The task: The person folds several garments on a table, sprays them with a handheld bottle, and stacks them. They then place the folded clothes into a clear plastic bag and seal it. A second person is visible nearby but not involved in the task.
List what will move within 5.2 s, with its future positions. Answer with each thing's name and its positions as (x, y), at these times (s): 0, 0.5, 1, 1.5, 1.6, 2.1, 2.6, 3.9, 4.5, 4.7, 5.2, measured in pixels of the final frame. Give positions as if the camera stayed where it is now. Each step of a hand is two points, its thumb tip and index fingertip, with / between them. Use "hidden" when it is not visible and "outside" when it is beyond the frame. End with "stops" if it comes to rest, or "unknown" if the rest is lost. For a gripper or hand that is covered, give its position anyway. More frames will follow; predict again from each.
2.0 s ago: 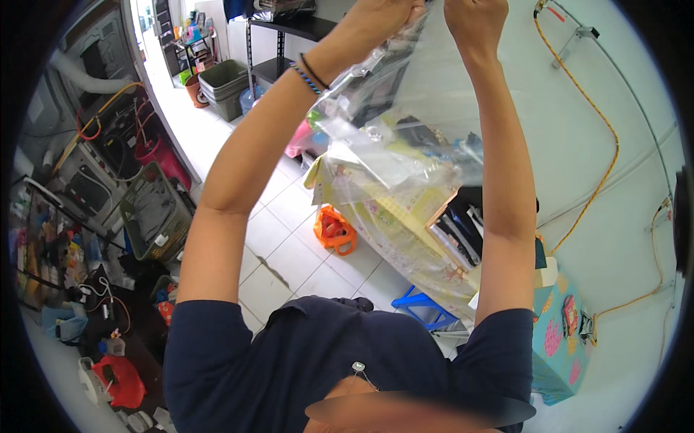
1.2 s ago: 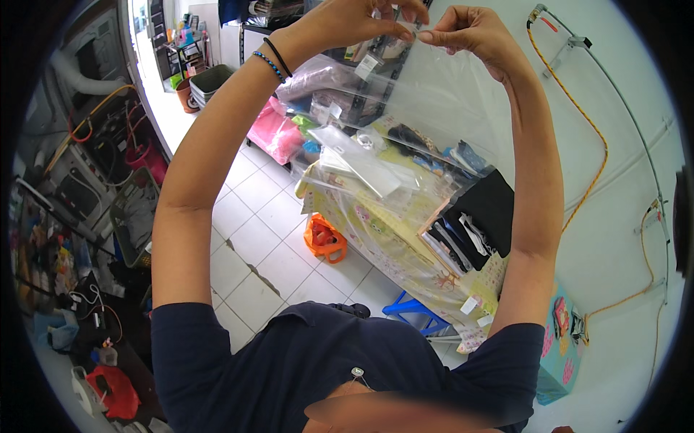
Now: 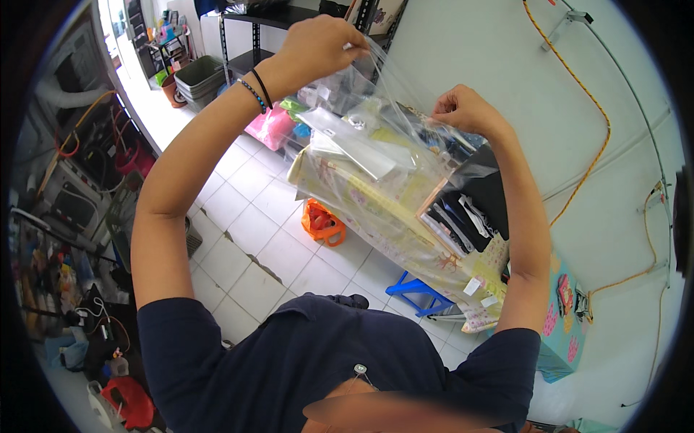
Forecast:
clear plastic bag: (374, 146) (354, 101) (366, 64) (329, 92) (315, 138) (310, 155) (312, 249) (388, 302) (421, 265) (418, 262) (418, 252)
left hand: (351, 54)/(354, 51) outside (208, 93)/(214, 74) (179, 141)/(172, 130) (194, 182)/(197, 161) (199, 191)/(190, 173) (226, 246)/(235, 228) (360, 252)/(371, 251) (397, 222)/(391, 222) (396, 217)/(388, 216) (398, 207)/(394, 200)
right hand: (436, 119)/(442, 112) (471, 65)/(472, 67) (483, 121)/(483, 106) (484, 133)/(488, 114) (442, 169)/(446, 154) (443, 196)/(444, 176) (406, 259)/(397, 246) (435, 328)/(436, 331) (458, 276)/(457, 280) (455, 273)/(455, 278) (461, 268)/(462, 272)

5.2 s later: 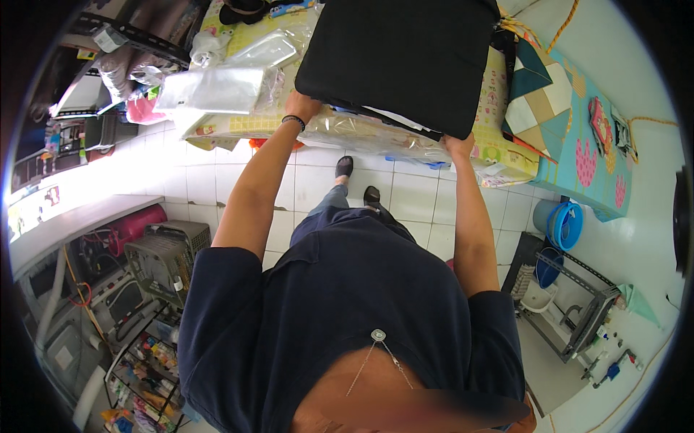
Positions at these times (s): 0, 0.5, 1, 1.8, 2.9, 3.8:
clear plastic bag: (374, 135) (374, 150) (377, 138) (381, 145) (386, 146) (376, 117)
stack of folded clothes with black top: (396, 65) (405, 77) (406, 66) (410, 45) stops
left hand: (320, 96)/(312, 89) (329, 92)/(325, 80) (316, 104)/(322, 89) (303, 108)/(320, 111) (344, 102)/(354, 97) (332, 85)/(323, 79)
right hand: (443, 129)/(448, 133) (453, 128)/(458, 129) (452, 139)/(458, 132) (453, 154)/(454, 148) (439, 130)/(445, 131) (433, 113)/(447, 120)

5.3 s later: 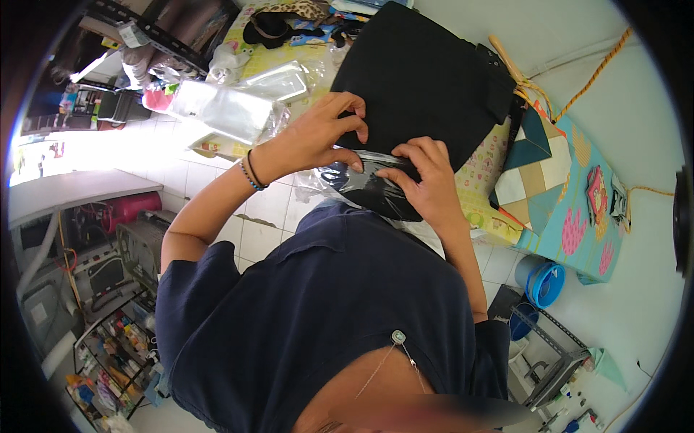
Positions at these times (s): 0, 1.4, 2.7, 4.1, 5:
clear plastic bag: (369, 186) (382, 168) (371, 172) (394, 178) (394, 178)
clear spray bottle with black trigger: (337, 52) (337, 52) (337, 52) (515, 158) (444, 209)
left hand: (357, 168)/(366, 138) (357, 109)/(346, 109) (426, 94)/(451, 76) (503, 149)/(528, 108) (486, 77)/(492, 70)
right hand: (390, 170)/(400, 155) (432, 148)/(443, 146) (401, 141)/(411, 121) (584, 148)/(567, 126) (497, 166)/(470, 173)

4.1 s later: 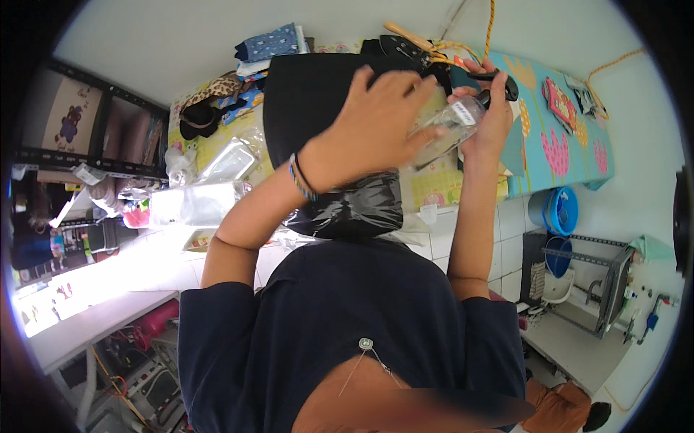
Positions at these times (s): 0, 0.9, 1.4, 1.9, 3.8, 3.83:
clear plastic bag: (352, 208) (352, 208) (352, 208) (352, 208) (307, 87) (308, 86)
stack of folded clothes with black top: (334, 135) (334, 135) (334, 135) (336, 139) (329, 163) (331, 164)
clear spray bottle with black trigger: (455, 122) (438, 198) (425, 125) (426, 90) hidden hidden
left hand: (428, 127)/(429, 77) (386, 69)/(391, 58) (384, 71)/(379, 50) (364, 102)/(341, 72) (317, 111)/(294, 94) (316, 115)/(290, 98)
right hand: (503, 77)/(479, 66) (445, 139)/(426, 158) (435, 73)/(417, 89) (420, 73)/(439, 64) (364, 107)/(374, 97) (337, 103)/(356, 83)

